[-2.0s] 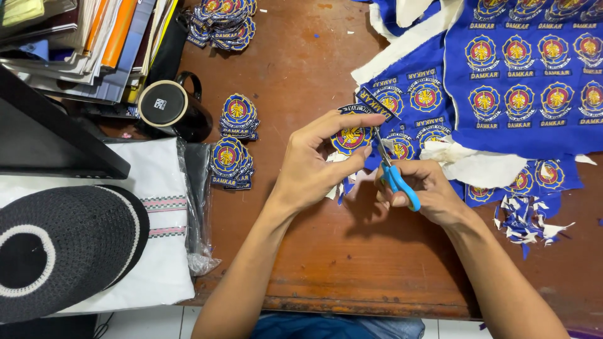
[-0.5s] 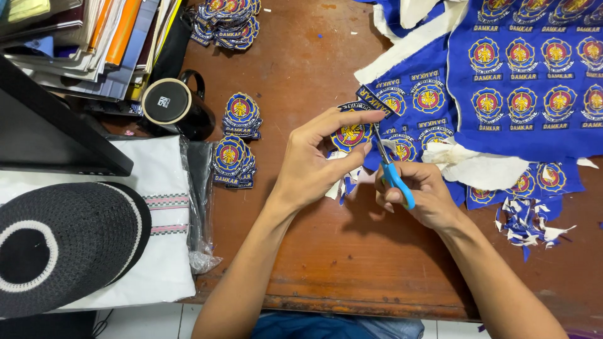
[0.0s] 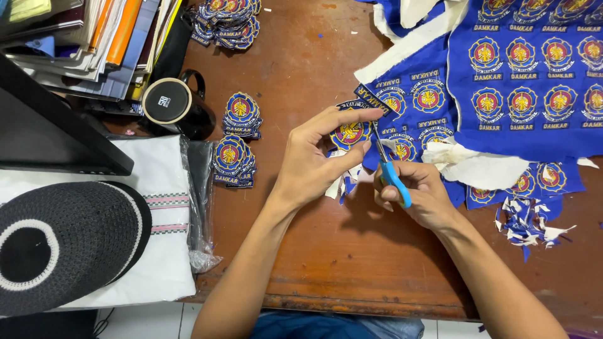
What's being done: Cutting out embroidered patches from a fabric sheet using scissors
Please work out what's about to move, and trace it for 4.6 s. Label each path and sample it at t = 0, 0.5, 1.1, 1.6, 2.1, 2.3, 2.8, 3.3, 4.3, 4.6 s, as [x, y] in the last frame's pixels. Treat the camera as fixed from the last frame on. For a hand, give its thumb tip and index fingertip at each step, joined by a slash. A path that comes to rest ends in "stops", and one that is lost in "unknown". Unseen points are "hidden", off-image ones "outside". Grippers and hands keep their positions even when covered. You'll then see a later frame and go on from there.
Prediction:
blue-handled scissors: [387, 167] [389, 167] [387, 165] [387, 166] [387, 166] [388, 168] [424, 151] [437, 137] [422, 144] [404, 155]
embroidered DAMKAR patch: [356, 124] [360, 127] [360, 126] [360, 126] [359, 126] [351, 120] [376, 131] [394, 148] [370, 137] [356, 130]
left hand: [367, 142]/[372, 110] [373, 147]/[377, 112] [371, 149]/[376, 111] [373, 148]/[376, 110] [374, 147]/[376, 108] [368, 140]/[365, 100] [385, 144]/[392, 118] [418, 155]/[420, 128] [387, 136]/[382, 113] [373, 128]/[368, 110]
right hand: [379, 190]/[388, 194] [384, 197]/[384, 195] [379, 194]/[382, 191] [378, 193]/[385, 193] [380, 197]/[384, 195] [384, 203]/[385, 198] [396, 169]/[412, 171] [411, 156]/[430, 165] [396, 165]/[420, 172] [386, 181]/[402, 186]

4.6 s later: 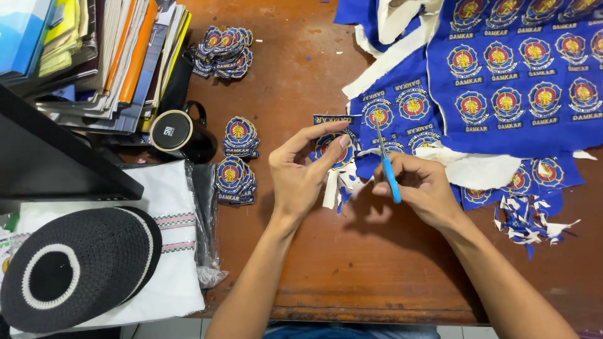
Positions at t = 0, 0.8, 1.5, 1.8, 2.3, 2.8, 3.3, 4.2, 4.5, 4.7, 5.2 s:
blue-handled scissors: [386, 162] [375, 182] [374, 180] [375, 180] [373, 179] [371, 178] [369, 174] stops
embroidered DAMKAR patch: [334, 142] [323, 145] [320, 147] [320, 148] [319, 148] [321, 144] [331, 146] stops
left hand: [348, 140]/[342, 124] [337, 142]/[336, 121] [333, 145]/[332, 127] [333, 146]/[332, 127] [333, 145]/[332, 126] [335, 139]/[330, 120] [343, 140]/[333, 123] stops
right hand: [371, 188]/[388, 191] [373, 216]/[387, 214] [371, 213]/[388, 210] [372, 210]/[391, 208] [367, 211]/[389, 208] [359, 208]/[380, 205] [355, 196]/[383, 199] [355, 194]/[384, 198] [356, 194]/[384, 198] [357, 193]/[383, 197] [362, 193]/[385, 199]

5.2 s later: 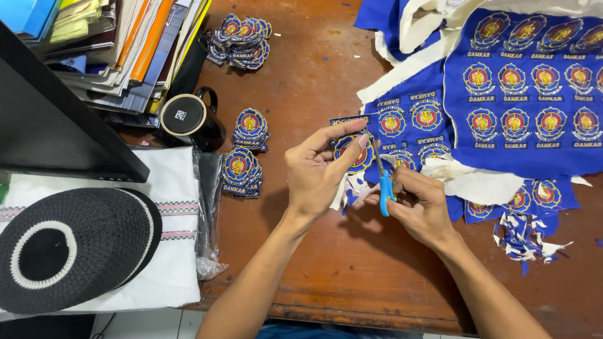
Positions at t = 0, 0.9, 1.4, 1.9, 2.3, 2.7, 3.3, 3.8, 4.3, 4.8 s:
blue-handled scissors: [383, 176] [404, 171] [434, 153] [431, 154] [409, 172] [395, 185] [394, 185] [392, 183] [407, 175] [437, 147]
embroidered DAMKAR patch: [353, 146] [349, 143] [387, 165] [381, 159] [358, 144] [349, 143] [349, 145] [346, 144] [348, 144] [389, 162]
left hand: [367, 141]/[362, 124] [364, 134]/[357, 118] [402, 164]/[398, 147] [393, 153]/[388, 136] [371, 137]/[368, 121] [362, 138]/[366, 125] [362, 139]/[366, 125] [359, 140]/[363, 127] [361, 139]/[365, 123] [394, 167]/[398, 164]
right hand: [375, 195]/[398, 204] [378, 193]/[396, 200] [408, 167]/[430, 182] [405, 169]/[428, 182] [396, 200]/[418, 204] [389, 215]/[410, 217] [386, 213]/[408, 217] [386, 214]/[407, 216] [397, 204]/[416, 209] [412, 163]/[434, 181]

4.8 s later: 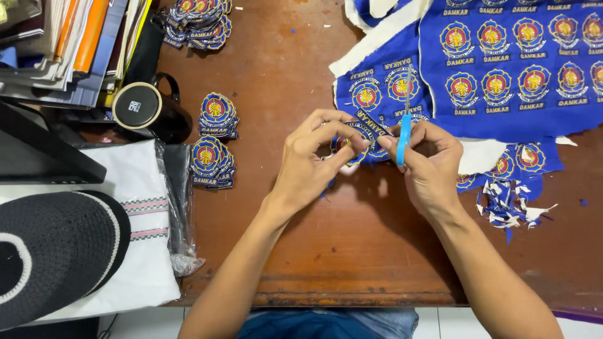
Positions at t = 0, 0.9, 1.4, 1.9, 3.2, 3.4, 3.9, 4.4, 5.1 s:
blue-handled scissors: [406, 119] [413, 118] [413, 119] [407, 117] [361, 156] [361, 156] [412, 116] [434, 104] [411, 119]
embroidered DAMKAR patch: [355, 139] [366, 130] [365, 132] [337, 128] [313, 117] [312, 117] [346, 134] [376, 122] [354, 144]
left hand: [359, 145]/[361, 141] [369, 150]/[374, 152] [369, 147]/[368, 140] [350, 138]/[346, 129] [329, 122]/[323, 118] [327, 120]/[321, 116] [357, 141]/[354, 136] [373, 156]/[368, 153] [382, 163]/[363, 112]
right hand: [382, 138]/[406, 155] [388, 136]/[409, 156] [388, 136]/[407, 153] [393, 140]/[395, 160] [360, 179]/[370, 195] [360, 181]/[369, 195] [385, 135]/[406, 154] [406, 122]/[426, 145] [386, 138]/[408, 153]

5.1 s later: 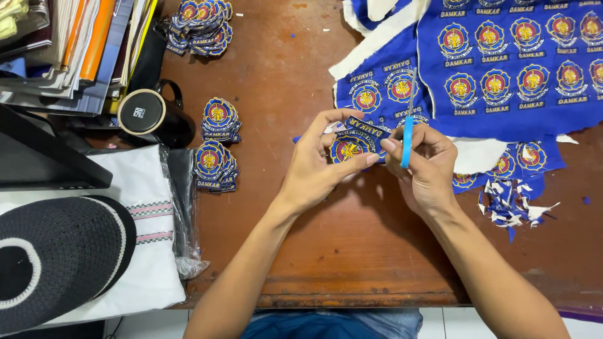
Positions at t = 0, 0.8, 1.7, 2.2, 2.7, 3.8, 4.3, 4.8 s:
blue-handled scissors: [409, 121] [385, 140] [364, 150] [363, 150] [364, 149] [406, 126] stops
embroidered DAMKAR patch: [353, 146] [325, 127] [309, 119] [310, 121] [310, 122] [358, 144] stops
left hand: [381, 163]/[361, 114] [330, 115]/[311, 84] [324, 117]/[313, 89] [324, 119]/[312, 90] [323, 119]/[308, 92] [366, 141]/[359, 120] [371, 145]/[366, 128] [370, 143]/[365, 126]
right hand: [385, 139]/[408, 154] [364, 167]/[384, 171] [363, 162]/[387, 168] [362, 162]/[386, 168] [363, 161]/[388, 167] [381, 146]/[406, 161] stops

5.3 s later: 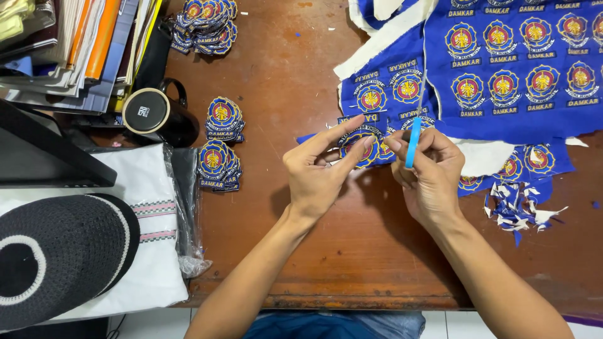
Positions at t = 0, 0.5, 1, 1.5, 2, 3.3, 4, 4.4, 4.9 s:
blue-handled scissors: [416, 121] [385, 144] [370, 156] stops
embroidered DAMKAR patch: [361, 144] [332, 128] [317, 126] [323, 131] stops
left hand: [367, 142]/[356, 119] [342, 124]/[331, 104] [331, 121]/[319, 101] [335, 125]/[327, 108] [341, 128]/[333, 110] [343, 128]/[333, 108] [340, 128]/[330, 106] [340, 127]/[327, 102] [337, 118]/[320, 85]
right hand: [391, 142]/[412, 160] [368, 168]/[381, 166] [360, 189]/[370, 182] [362, 186]/[368, 186] [363, 186]/[370, 186] [361, 183]/[374, 187] stops

